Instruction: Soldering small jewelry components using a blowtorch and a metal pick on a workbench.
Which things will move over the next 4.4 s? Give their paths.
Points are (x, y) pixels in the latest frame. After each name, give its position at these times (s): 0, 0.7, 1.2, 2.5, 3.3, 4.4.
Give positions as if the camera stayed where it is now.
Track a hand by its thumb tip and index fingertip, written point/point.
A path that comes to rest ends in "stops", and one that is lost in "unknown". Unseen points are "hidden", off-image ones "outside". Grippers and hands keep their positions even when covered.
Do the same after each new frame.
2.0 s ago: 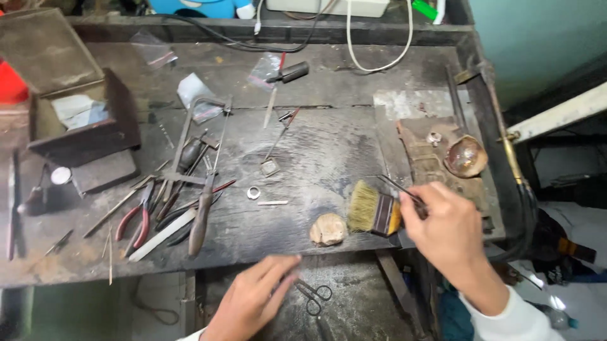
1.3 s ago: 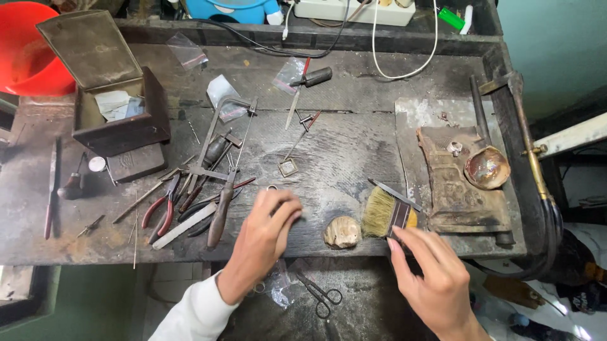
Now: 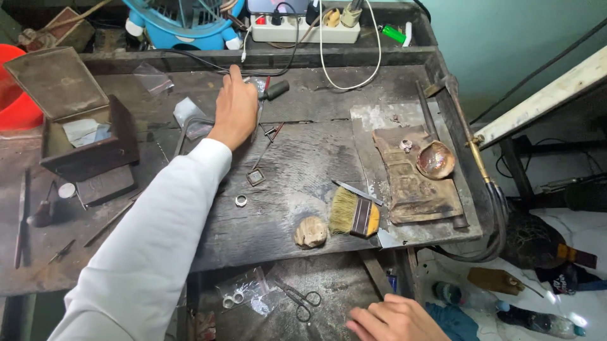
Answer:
small silver metal strip: hidden (307, 251) (318, 246) (304, 219) (315, 221) (319, 235)
dark-handled metal pick: (275, 91) (304, 167) (336, 253) (340, 230) (349, 232) (358, 245)
left hand: (238, 100)/(244, 99) (316, 263)/(313, 260) (310, 256)/(319, 232) (299, 224)/(308, 218) (307, 225)/(313, 217) (308, 239)/(316, 233)
right hand: (349, 321)/(358, 320) (329, 268)/(324, 236) (319, 253)/(318, 243) (324, 233)/(330, 215) (329, 226)/(326, 211) (341, 245)/(337, 236)

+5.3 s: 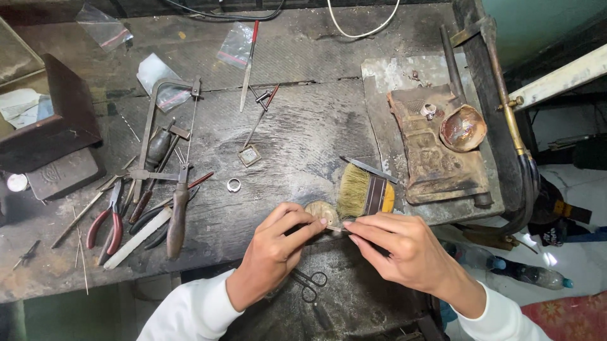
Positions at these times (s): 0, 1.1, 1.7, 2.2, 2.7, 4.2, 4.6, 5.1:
right hand: (353, 238)/(346, 226) (351, 232)/(348, 229) (352, 233)/(345, 223) (348, 230)/(345, 226) (346, 231)/(347, 229) (344, 226)/(345, 228) stops

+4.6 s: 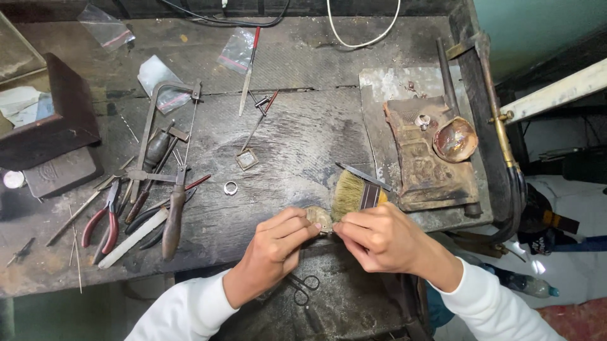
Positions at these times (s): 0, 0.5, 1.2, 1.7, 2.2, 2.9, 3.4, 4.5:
dark-handled metal pick: hidden hidden hidden (343, 238) (345, 238) (357, 244) hidden hidden
left hand: (302, 231)/(318, 227) (301, 229)/(320, 227) (303, 229)/(318, 227) (305, 225)/(313, 228) (309, 227)/(313, 227) (316, 234)/(319, 225) (305, 227)/(315, 223) (307, 226)/(315, 228)
right hand: (339, 231)/(350, 238) (340, 230)/(345, 234) (339, 232)/(347, 235) (336, 233)/(333, 228) (335, 236)/(333, 227) (342, 235)/(341, 227) (338, 235)/(336, 225) (337, 235)/(335, 229)

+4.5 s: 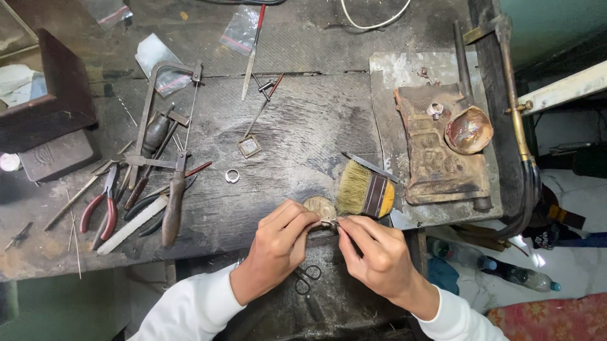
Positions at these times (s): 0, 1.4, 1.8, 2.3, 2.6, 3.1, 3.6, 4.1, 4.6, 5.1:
small silver metal strip: (327, 221) (326, 222) (326, 225) (323, 216) (314, 213) (309, 212) (308, 211) (312, 213) stops
dark-handled metal pick: hidden hidden (379, 216) (359, 223) (351, 217) (349, 215) (363, 214) stops
left hand: (310, 218)/(318, 219) (300, 225)/(318, 218) (309, 224)/(318, 218) (325, 227)/(325, 214) (317, 226)/(315, 216) (319, 227)/(312, 218) (317, 227)/(311, 217) (315, 227)/(321, 213) (318, 228)/(320, 220) (320, 231)/(320, 218)
right hand: (341, 227)/(339, 221) (346, 218)/(362, 224) (354, 213)/(349, 195) (331, 218)/(326, 199) (321, 212)/(326, 195) (319, 213)/(326, 187) (335, 203)/(342, 180) (340, 198)/(345, 179) (342, 198)/(347, 181) (341, 200)/(343, 186)

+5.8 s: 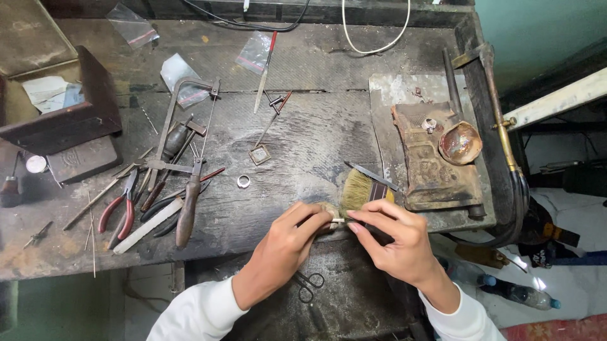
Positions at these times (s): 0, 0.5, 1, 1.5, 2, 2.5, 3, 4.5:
dark-handled metal pick: (377, 233) (374, 238) (373, 240) (374, 240) (370, 239) (369, 241) (363, 242) hidden
left hand: (323, 226)/(332, 219) (323, 227)/(330, 219) (320, 227)/(325, 222) (308, 227)/(324, 225) (306, 224)/(324, 226) (304, 227)/(326, 225) (305, 225)/(326, 225) (308, 224)/(329, 220)
right hand: (353, 224)/(350, 213) (351, 230)/(345, 220) (351, 233)/(346, 223) (352, 232)/(346, 224) (351, 233)/(350, 228) stops

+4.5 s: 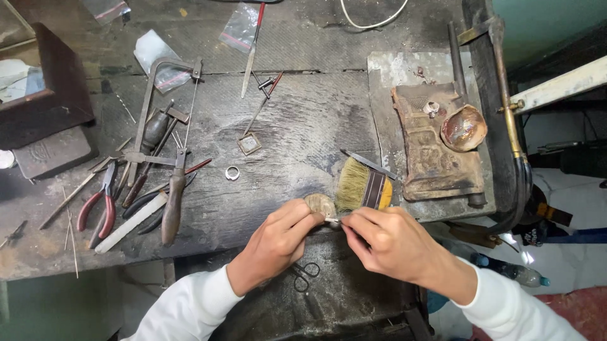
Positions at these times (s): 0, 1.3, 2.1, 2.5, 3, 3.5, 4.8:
small silver metal strip: (331, 220) (330, 221) (331, 222) (326, 217) (314, 218) (314, 219) (325, 218)
dark-handled metal pick: hidden (352, 243) (383, 237) (364, 218) (348, 218) (349, 223) (378, 231)
left hand: (301, 219)/(323, 215) (298, 222)/(320, 222) (310, 223)/(319, 225) (326, 225)/(319, 227) (322, 233)/(317, 221) (322, 236)/(320, 224) (306, 225)/(322, 210)
right hand: (344, 227)/(345, 224) (341, 231)/(344, 230) (356, 223)/(358, 206) (336, 217)/(332, 206) (327, 220)/(319, 210) (327, 220)/(320, 209) (350, 222)/(351, 221)

